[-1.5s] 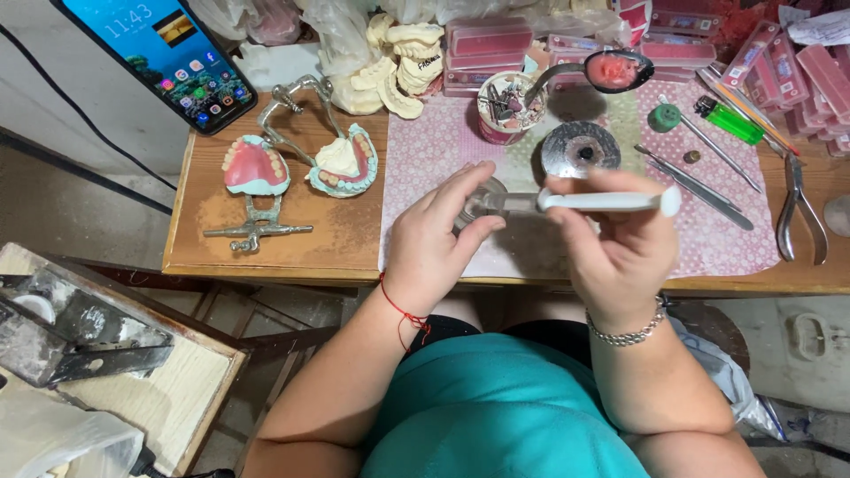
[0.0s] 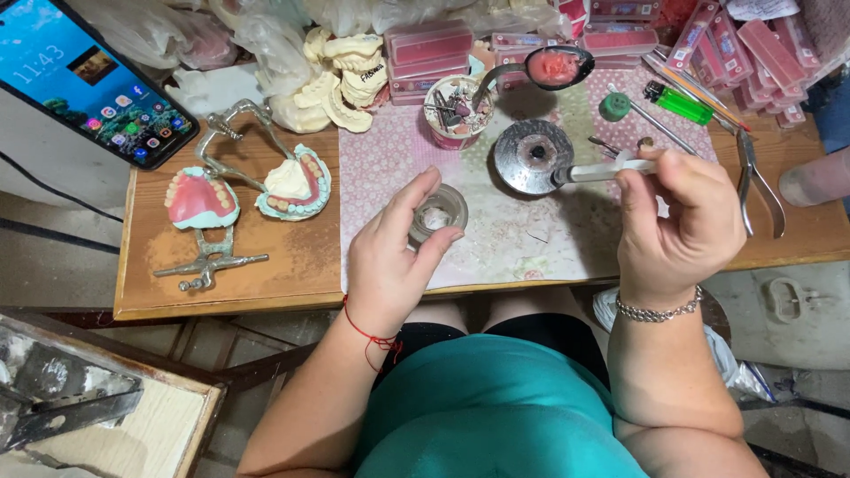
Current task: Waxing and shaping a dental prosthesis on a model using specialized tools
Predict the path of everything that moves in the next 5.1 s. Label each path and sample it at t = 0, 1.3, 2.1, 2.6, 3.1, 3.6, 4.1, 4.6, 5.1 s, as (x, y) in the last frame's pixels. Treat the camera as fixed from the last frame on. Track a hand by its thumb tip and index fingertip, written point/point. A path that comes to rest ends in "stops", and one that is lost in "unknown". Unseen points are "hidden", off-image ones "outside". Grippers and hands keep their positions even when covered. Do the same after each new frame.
plastic syringe: (614, 170) (502, 223) (654, 174) (629, 162) (604, 174) (483, 244) (476, 245) (478, 247) (489, 242)
small glass jar: (437, 214) (440, 212) (439, 214) (439, 213) (444, 216) (461, 227) stops
left hand: (456, 230)/(431, 177) (440, 228)/(449, 205) (458, 229)/(434, 175) (459, 234)/(431, 173) (462, 238)/(437, 174) (462, 251)/(470, 195) stops
right hand: (626, 169)/(664, 165) (522, 243)/(558, 202) (658, 166)/(733, 152) (631, 166)/(722, 143) (629, 170)/(647, 160) (513, 281)/(497, 255) (509, 312)/(495, 267) (520, 310)/(487, 273) (534, 290)/(497, 256)

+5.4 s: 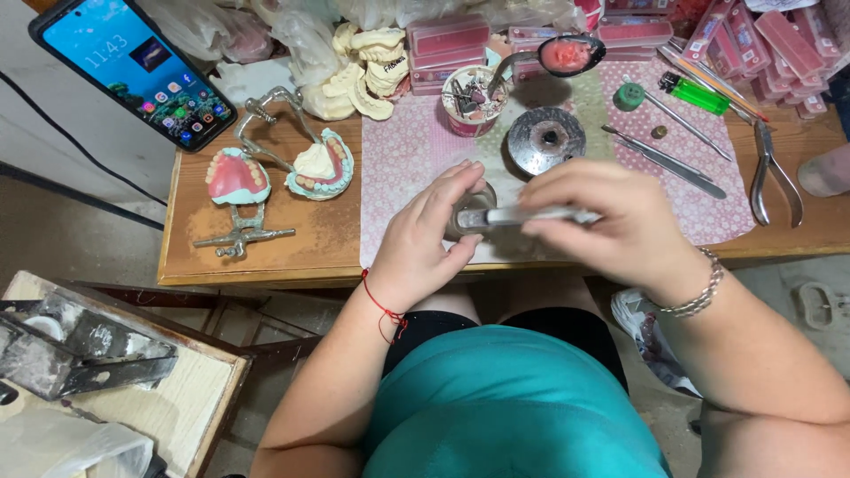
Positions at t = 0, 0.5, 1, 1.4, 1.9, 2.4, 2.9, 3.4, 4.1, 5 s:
plastic syringe: (521, 216) (665, 152) (630, 146) (619, 163) (482, 199) hidden hidden hidden hidden hidden
small glass jar: (471, 210) (455, 196) (455, 196) (454, 201) (435, 208) hidden hidden hidden hidden hidden
small brass cap: (659, 131) (659, 131) (659, 131) (659, 131) (659, 131) (659, 131) (659, 131) (659, 131) (659, 131) (590, 164)
left hand: (471, 236)/(477, 172) (465, 220)/(443, 152) (465, 222)/(443, 154) (468, 223)/(444, 154) (455, 235)/(442, 147) unknown
right hand: (532, 229)/(532, 207) (672, 148)/(710, 138) (625, 153)/(671, 122) (638, 170)/(660, 155) (550, 251)/(567, 190) (635, 184)/(662, 147) (632, 183)/(656, 149) (623, 185)/(639, 156) (419, 392)/(393, 357) (599, 171)/(596, 149)

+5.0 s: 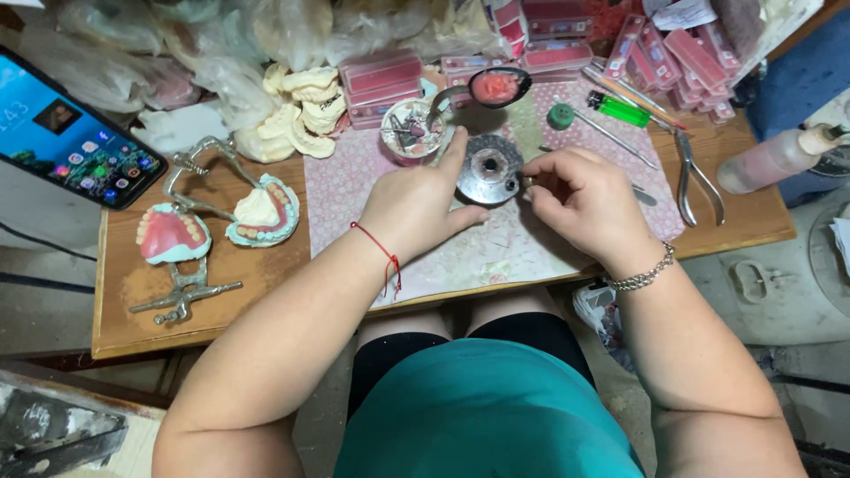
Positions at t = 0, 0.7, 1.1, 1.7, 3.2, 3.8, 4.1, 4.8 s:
squeeze bottle of pink liquid: (773, 159) (773, 159) (773, 159) (773, 159) (773, 159) (780, 157) (664, 174) (558, 199)
left hand: (483, 220)/(462, 136) (478, 209)/(455, 144) (478, 210)/(456, 144) (478, 207)/(458, 142) (479, 204)/(463, 138) (476, 183)/(469, 113) (420, 133)/(400, 70) (419, 141)/(396, 87)
right hand: (535, 190)/(529, 169) (512, 188)/(528, 183) (499, 186)/(533, 187) (497, 187)/(535, 191) (506, 195)/(531, 192) (736, 173)/(783, 156) (629, 197)/(677, 166) (545, 221)/(567, 184)

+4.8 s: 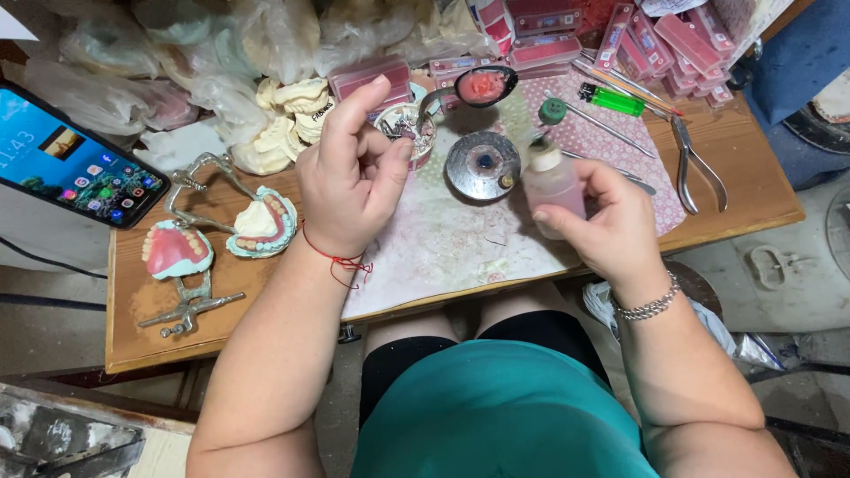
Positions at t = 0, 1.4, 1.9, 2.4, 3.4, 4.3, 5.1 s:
round metal alcohol burner: (482, 166) (482, 166) (482, 166) (482, 166) (480, 153) stops
squeeze bottle of pink liquid: (552, 190) (779, 104) stops
left hand: (405, 140)/(378, 89) (413, 311)/(393, 289) (310, 356)/(201, 372) (277, 308)/(207, 298) (423, 169)/(433, 52) (435, 140)/(428, 56) (421, 122)/(420, 69)
right hand: (541, 212)/(561, 174) (570, 220)/(568, 217) (559, 204)/(575, 166) (563, 203)/(573, 176) (495, 188)/(521, 160) (635, 28)/(633, 29) outside

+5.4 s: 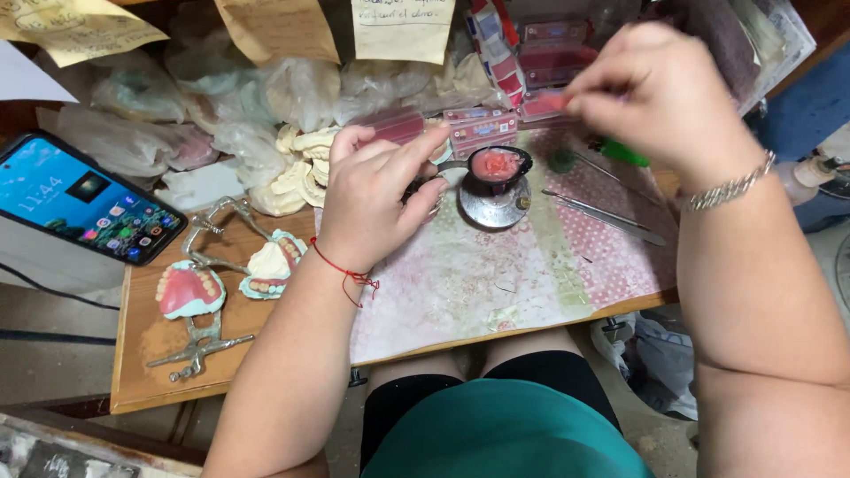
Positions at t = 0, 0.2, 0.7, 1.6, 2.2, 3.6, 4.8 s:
small piece of pink wax: (547, 104) (510, 159) (503, 163) hidden hidden hidden hidden
left hand: (444, 177)/(445, 130) (439, 173)/(442, 131) (438, 172)/(442, 130) (438, 173)/(448, 138) (442, 171)/(450, 141) (444, 172)/(452, 152) (448, 173)/(453, 154)
right hand: (568, 100)/(572, 91) (529, 150)/(529, 144) (578, 114)/(552, 100) (612, 91)/(645, 71) (722, 93)/(722, 80) (637, 102)/(611, 88) (650, 106)/(620, 88)

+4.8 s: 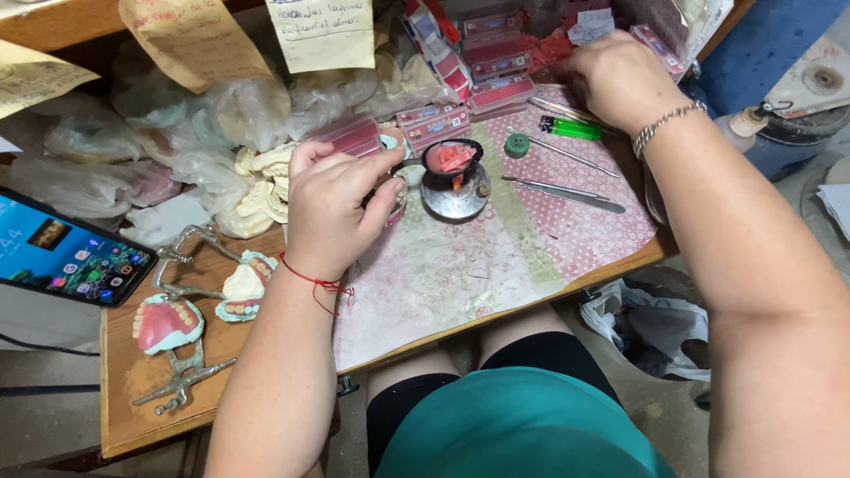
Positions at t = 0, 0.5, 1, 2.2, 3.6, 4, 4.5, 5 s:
thin metal wax carver: (572, 155) (572, 155) (567, 153) (550, 166) hidden hidden (547, 212) (565, 265)
left hand: (399, 176)/(400, 158) (401, 176)/(403, 159) (400, 179)/(404, 155) (399, 176)/(405, 154) (113, 462)/(94, 463) (109, 452)/(91, 451) (211, 384)/(189, 373) (287, 316)/(193, 288)
right hand: (592, 85)/(562, 72) (581, 82)/(562, 63) (583, 168)/(582, 157) (556, 181)/(553, 159) (579, 224)/(571, 218) (575, 209)/(563, 207) (571, 215)/(568, 206) (559, 232)/(570, 222)

